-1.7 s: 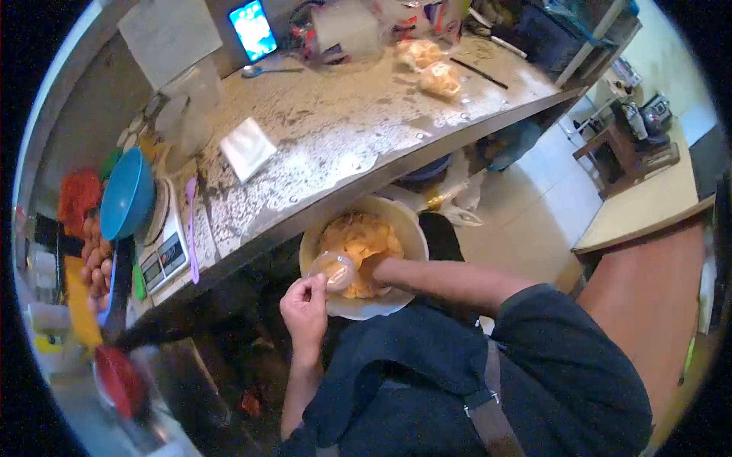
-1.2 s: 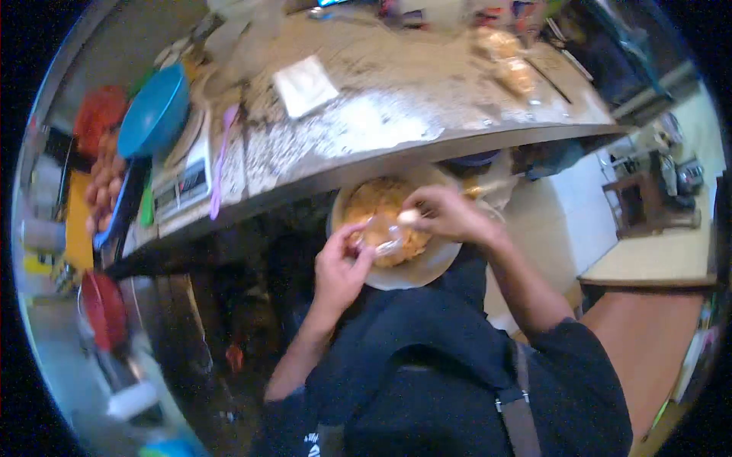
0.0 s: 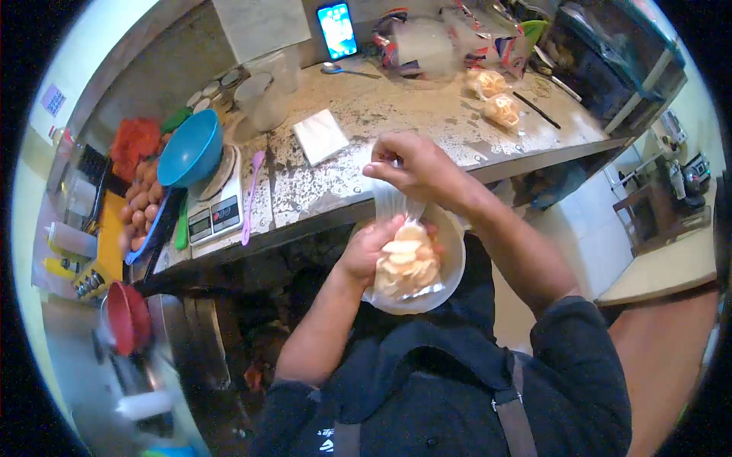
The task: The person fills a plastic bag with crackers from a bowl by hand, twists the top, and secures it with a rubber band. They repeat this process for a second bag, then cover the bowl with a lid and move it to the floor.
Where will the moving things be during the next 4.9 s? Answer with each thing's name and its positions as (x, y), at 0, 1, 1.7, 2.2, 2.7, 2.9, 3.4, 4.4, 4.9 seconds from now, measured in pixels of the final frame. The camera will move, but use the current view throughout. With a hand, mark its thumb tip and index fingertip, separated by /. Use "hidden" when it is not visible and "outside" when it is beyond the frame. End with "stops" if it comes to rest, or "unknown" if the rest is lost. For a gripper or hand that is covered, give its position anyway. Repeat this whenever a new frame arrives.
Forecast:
clear plastic bag of crackers: (406, 258) (388, 243) (358, 236) (398, 243) (376, 236) (372, 236) (407, 267) (402, 278) (397, 284)
left hand: (394, 211)/(424, 218) (421, 271)/(415, 248) (384, 252)/(412, 244) (403, 283)/(407, 265) (388, 271)/(399, 262) (386, 266)/(393, 260) (397, 308)/(388, 302) (392, 274)/(395, 259) (388, 274)/(387, 264)
right hand: (369, 173)/(379, 164) (417, 262)/(419, 257) (386, 267)/(393, 284) (400, 277)/(394, 280) (409, 283)/(403, 272) (407, 275)/(400, 260) (406, 312)/(401, 303) (401, 267)/(406, 264) (396, 266)/(398, 266)

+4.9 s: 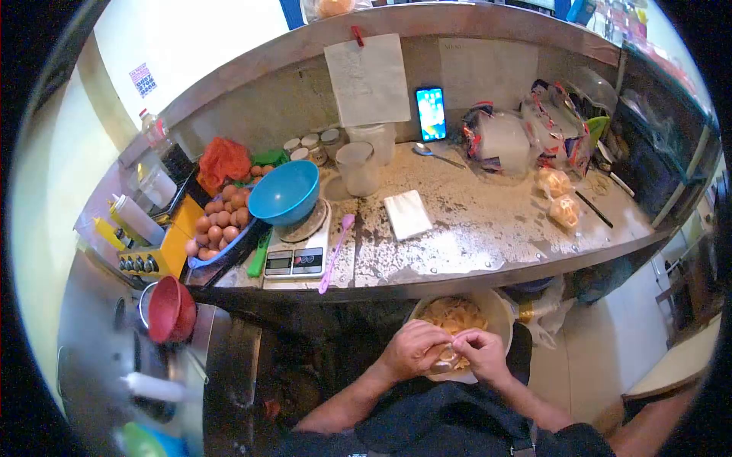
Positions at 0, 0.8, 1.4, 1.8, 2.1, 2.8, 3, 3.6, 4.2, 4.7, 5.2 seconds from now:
clear plastic bag of crackers: (448, 356) (456, 370) (449, 359) (445, 369) (458, 382) (535, 182) (533, 196) stops
left hand: (446, 346)/(447, 338) (457, 348)/(456, 342) (453, 342)/(451, 338) (450, 352)/(451, 345) (451, 356)/(446, 349) (403, 239)/(396, 224) (410, 236)/(405, 221) (408, 222)/(408, 218) (407, 227)/(414, 223) (417, 230)/(415, 224) (420, 233)/(417, 228)
right hand: (453, 341)/(454, 341) (463, 345)/(459, 345) (459, 345)/(458, 339) (456, 347)/(448, 343) (453, 360)/(444, 359) (490, 209)/(489, 191) (428, 237)/(427, 225) (425, 232)/(423, 227) (426, 237)/(426, 231) stops

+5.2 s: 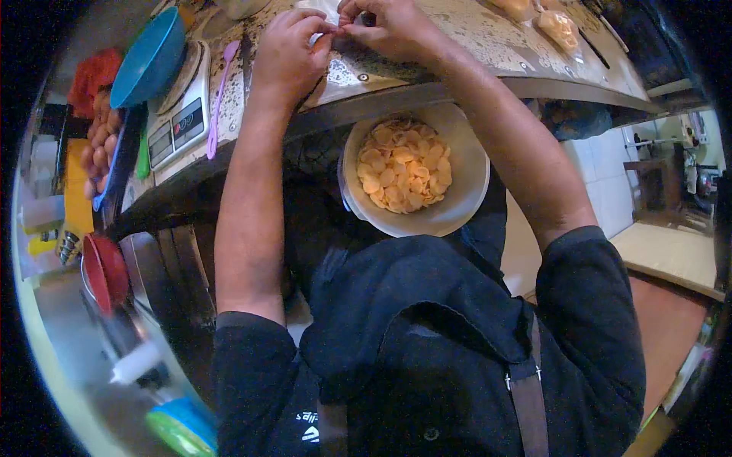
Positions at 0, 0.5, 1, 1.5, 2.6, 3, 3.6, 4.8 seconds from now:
clear plastic bag: hidden hidden hidden hidden hidden hidden (334, 22) (461, 154)
left hand: (333, 29)/(327, 24) (327, 34)/(319, 31) (328, 37)/(316, 37) (323, 36)/(315, 35) (334, 37)/(328, 32) (336, 33)/(333, 28) (344, 39)/(339, 29) (372, 62)/(355, 57)
right hand: (344, 27)/(347, 21) (414, 174)/(415, 175) (420, 170)/(425, 168) (415, 165)/(416, 162) (416, 202)/(415, 191) (548, 230)/(526, 200) (363, 37)/(359, 27) (493, 146)/(497, 109)

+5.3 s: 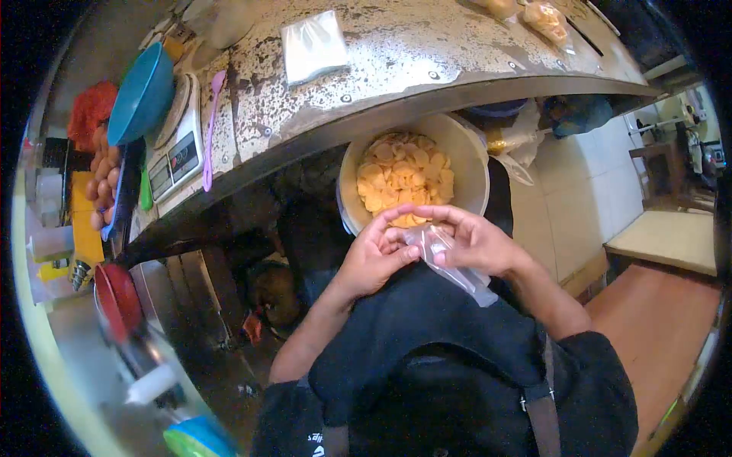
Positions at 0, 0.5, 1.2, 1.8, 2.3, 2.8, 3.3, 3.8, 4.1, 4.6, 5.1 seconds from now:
clear plastic bag: (450, 260) (446, 225) (436, 207) (415, 217) (405, 215) (397, 205) (397, 192) (417, 210) (416, 200) (404, 181) (418, 203)
left hand: (418, 246)/(411, 205) (435, 205)/(437, 179) (387, 200)/(374, 161) (426, 212)/(411, 206) (401, 195)/(394, 187) (378, 188)/(371, 182) (378, 199)/(391, 203) (410, 216)/(408, 214) (407, 203)/(401, 210) (401, 183)/(389, 186) (411, 191)/(408, 192)
right hand: (438, 259)/(417, 205) (450, 220)/(438, 163) (497, 209)/(490, 168) (402, 195)/(405, 167) (410, 210)/(396, 181) (413, 206)/(405, 177) (418, 199)/(420, 176) (430, 209)/(430, 195) (428, 200)/(429, 192) (424, 196)/(427, 190) unknown

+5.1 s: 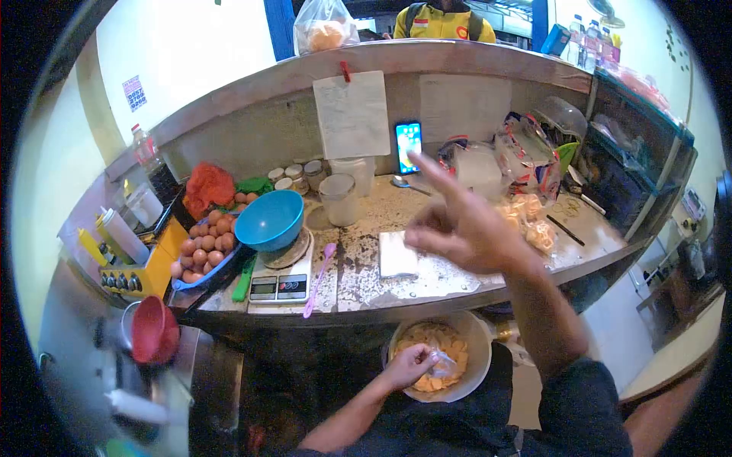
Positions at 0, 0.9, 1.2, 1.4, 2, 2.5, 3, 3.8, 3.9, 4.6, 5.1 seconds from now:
clear plastic bag: (440, 364) (425, 351) (430, 348) (427, 344) (443, 352) (443, 358) (439, 358) (441, 353) (442, 353) (441, 356) (424, 350)
left hand: (437, 356)/(435, 358) (421, 344)/(422, 340) (427, 340)/(428, 339) (425, 342)/(425, 339) (444, 349)/(444, 342) (446, 351)/(440, 346) (441, 348)/(438, 346) (437, 346)/(439, 344) (434, 347)/(436, 344) (433, 349)/(430, 346) (428, 351)/(419, 341)
right hand: (416, 234)/(417, 148) (404, 366)/(405, 361) (426, 382)/(425, 377) (442, 365)/(440, 358) (454, 354)/(455, 340) (459, 358)/(463, 349) (451, 356)/(452, 349) (452, 339)/(451, 324) (456, 342)/(454, 326) (454, 349)/(457, 332) (455, 343)/(454, 338)

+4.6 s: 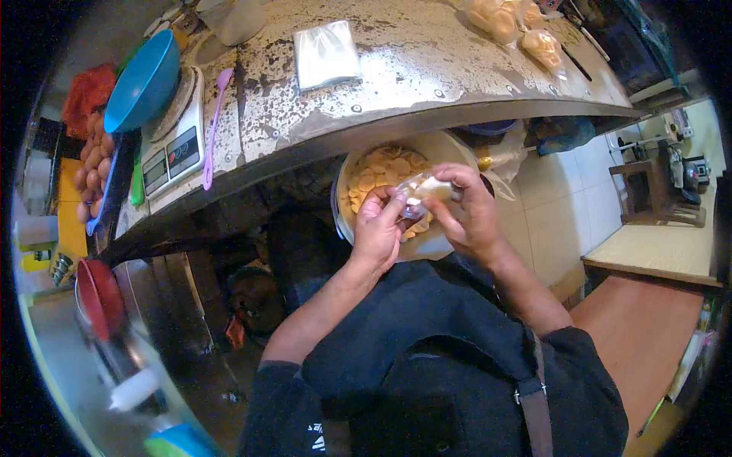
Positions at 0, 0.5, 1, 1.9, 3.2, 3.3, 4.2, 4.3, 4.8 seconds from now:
clear plastic bag: (413, 200) (388, 195) (383, 193) (404, 193) (413, 203) (415, 203) (392, 200) (385, 204) (370, 196)
handful of orange crackers: hidden hidden hidden (448, 198) (433, 199) (444, 197) hidden hidden hidden
left hand: (400, 190)/(396, 185) (394, 196)/(378, 182) (373, 181)/(368, 182) (392, 183)/(390, 183) (392, 192)/(393, 189) (392, 191)/(394, 189) (380, 201)/(375, 195) (367, 195)/(362, 193) (349, 181)/(346, 183)
right hand: (435, 195)/(438, 168) (431, 179)/(428, 172) (393, 233)/(388, 228) (458, 200)/(453, 196) (439, 205)/(432, 173) (447, 203)/(442, 168) (415, 194)/(412, 173) (422, 199)/(415, 181) (389, 232)/(388, 235)

